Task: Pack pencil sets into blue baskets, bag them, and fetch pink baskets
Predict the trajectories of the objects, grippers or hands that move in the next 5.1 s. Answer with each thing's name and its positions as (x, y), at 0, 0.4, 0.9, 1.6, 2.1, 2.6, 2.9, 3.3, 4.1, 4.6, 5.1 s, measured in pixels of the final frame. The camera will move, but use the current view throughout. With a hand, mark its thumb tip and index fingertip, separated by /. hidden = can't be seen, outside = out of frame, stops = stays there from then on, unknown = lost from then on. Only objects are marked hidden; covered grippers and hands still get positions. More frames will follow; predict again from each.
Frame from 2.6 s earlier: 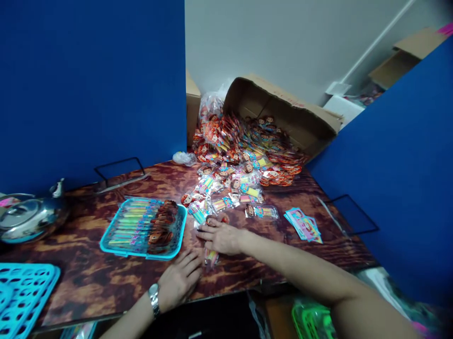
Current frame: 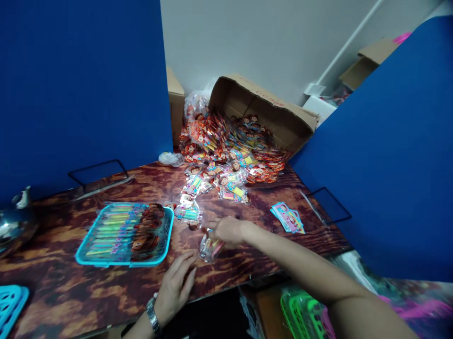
stack of colorful pencil packs: (210, 245) (196, 248) (202, 244) (203, 251) (208, 250) (186, 252) (137, 243) (106, 213) (123, 212) (137, 216) (149, 217)
left hand: (192, 271)/(197, 258) (199, 259)/(183, 232) (197, 256)/(190, 233) (195, 264)/(184, 242) (191, 265)/(196, 247) (180, 265)/(181, 237) (136, 247)/(110, 214) (103, 227)/(108, 211) (122, 206)/(125, 199) (115, 218)/(124, 207) (152, 229)/(152, 206)
right hand: (222, 247)/(213, 242) (203, 247)/(188, 236) (214, 246)/(210, 234) (222, 241)/(221, 229) (221, 253)/(215, 233) (196, 258)/(188, 247) (155, 245)/(149, 233) (111, 230)/(117, 211) (131, 210)/(131, 198) (143, 210)/(144, 201) (152, 213)/(150, 206)

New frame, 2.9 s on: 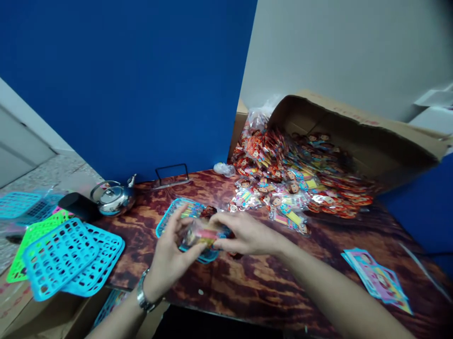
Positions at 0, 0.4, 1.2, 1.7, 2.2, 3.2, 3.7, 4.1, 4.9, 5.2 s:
stack of colorful pencil packs: (204, 235) (187, 204) (190, 206) (200, 213) (206, 217) stops
pink pencil pack with boy card: hidden hidden hidden hidden hidden hidden (275, 229) (273, 246) stops
left hand: (203, 239)/(188, 206) (185, 214)/(185, 203) (191, 202)/(192, 196) (188, 210)/(195, 203) (208, 229)/(210, 208) (205, 249)/(211, 219) (203, 248)/(208, 220) stops
right hand: (217, 243)/(212, 231) (191, 219)/(193, 204) (196, 206)/(196, 197) (204, 209)/(204, 201) (209, 214)/(207, 207) (223, 218)/(219, 210) (267, 228)/(269, 215) (268, 221)/(270, 214) (268, 206)/(265, 201) (263, 216)/(269, 198)

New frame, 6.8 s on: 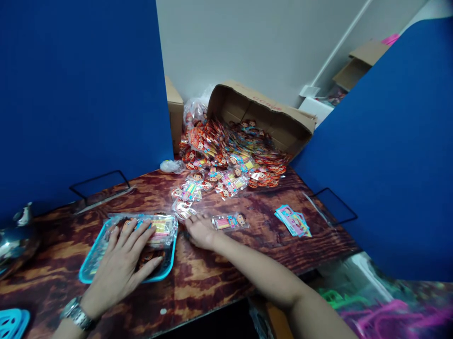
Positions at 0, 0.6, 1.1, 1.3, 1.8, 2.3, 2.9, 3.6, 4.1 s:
bunch of pencil packs with red-haired girl card: (193, 227) (194, 226) (198, 280) (200, 288) (206, 233) (210, 224) (206, 214) (144, 227) (153, 197)
yellow pencil pack with boy card: hidden hidden hidden hidden hidden hidden (201, 212) (136, 225) (97, 237)
left hand: (155, 259)/(154, 230) (156, 257)/(153, 230) (157, 258)/(154, 230) (156, 257)/(152, 230) (152, 259)/(152, 230) (156, 261)/(151, 233) (154, 261)/(148, 234) (133, 235)/(135, 239) (84, 244)/(87, 248)
right hand: (191, 235)/(186, 224) (193, 229)/(194, 219) (213, 264)/(207, 273) (198, 279)/(200, 284) (206, 242)/(203, 226) (204, 232)/(207, 218) (203, 220)/(205, 207) (145, 221)/(145, 213) (152, 190)/(152, 191)

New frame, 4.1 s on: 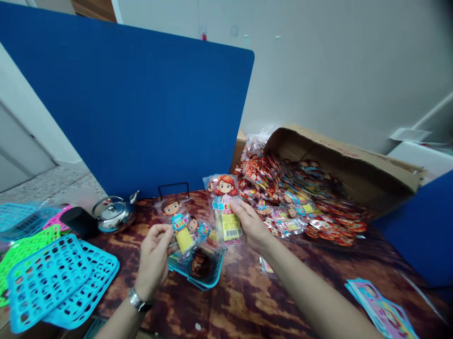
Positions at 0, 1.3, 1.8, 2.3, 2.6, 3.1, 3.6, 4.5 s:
bunch of pencil packs with red-haired girl card: (226, 209) (189, 252) (188, 256) (190, 259) (196, 259) (197, 263) stops
yellow pencil pack with boy card: (180, 226) (194, 233) (198, 231) (201, 230) (202, 231) (198, 229) hidden hidden
left hand: (176, 227)/(171, 232) (169, 242)/(168, 240) (176, 248)/(169, 242) (195, 260)/(201, 245) (196, 260)/(201, 252) (200, 258)/(201, 241) (199, 262)/(199, 233) (200, 270)/(201, 230)
right hand: (226, 204)/(221, 205) (203, 264)/(193, 234) (203, 269)/(193, 248) (201, 267)/(196, 250) (217, 241)/(208, 230) (204, 234)/(195, 223) (201, 237)/(194, 227) (196, 253)/(198, 225)

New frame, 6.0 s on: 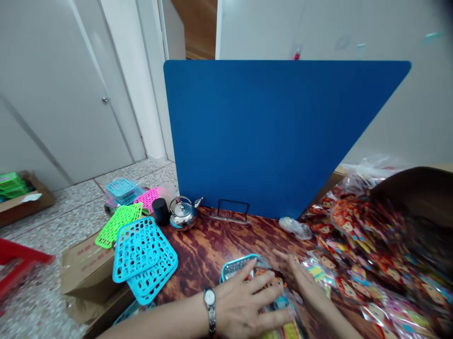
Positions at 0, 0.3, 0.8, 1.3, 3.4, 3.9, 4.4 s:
left hand: outside/(295, 314) (227, 250)/(231, 223) unknown
right hand: (290, 251)/(273, 249) (295, 262)/(280, 263) (284, 284)/(280, 279) (281, 286)/(278, 280) unknown

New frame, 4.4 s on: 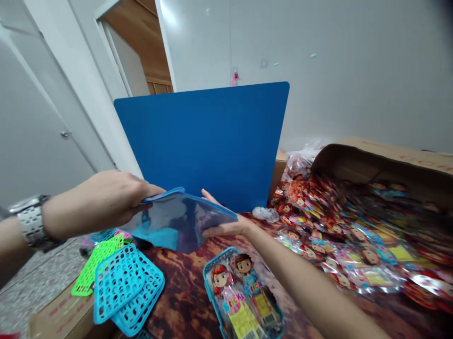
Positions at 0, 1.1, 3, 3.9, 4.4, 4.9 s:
stack of clear bluish plastic bags: (180, 221) (206, 234) (204, 223) (207, 230) (209, 234) (212, 232)
left hand: (112, 167)/(122, 166) (190, 226)/(193, 228) (191, 239)/(185, 232) (208, 230)/(207, 236) (196, 228)/(203, 225) (190, 223)/(192, 200)
right hand: (204, 238)/(201, 194) (220, 234)/(215, 232) (204, 185)/(204, 185) (230, 234)/(218, 232) (228, 228)/(233, 232) (244, 219)/(224, 199)

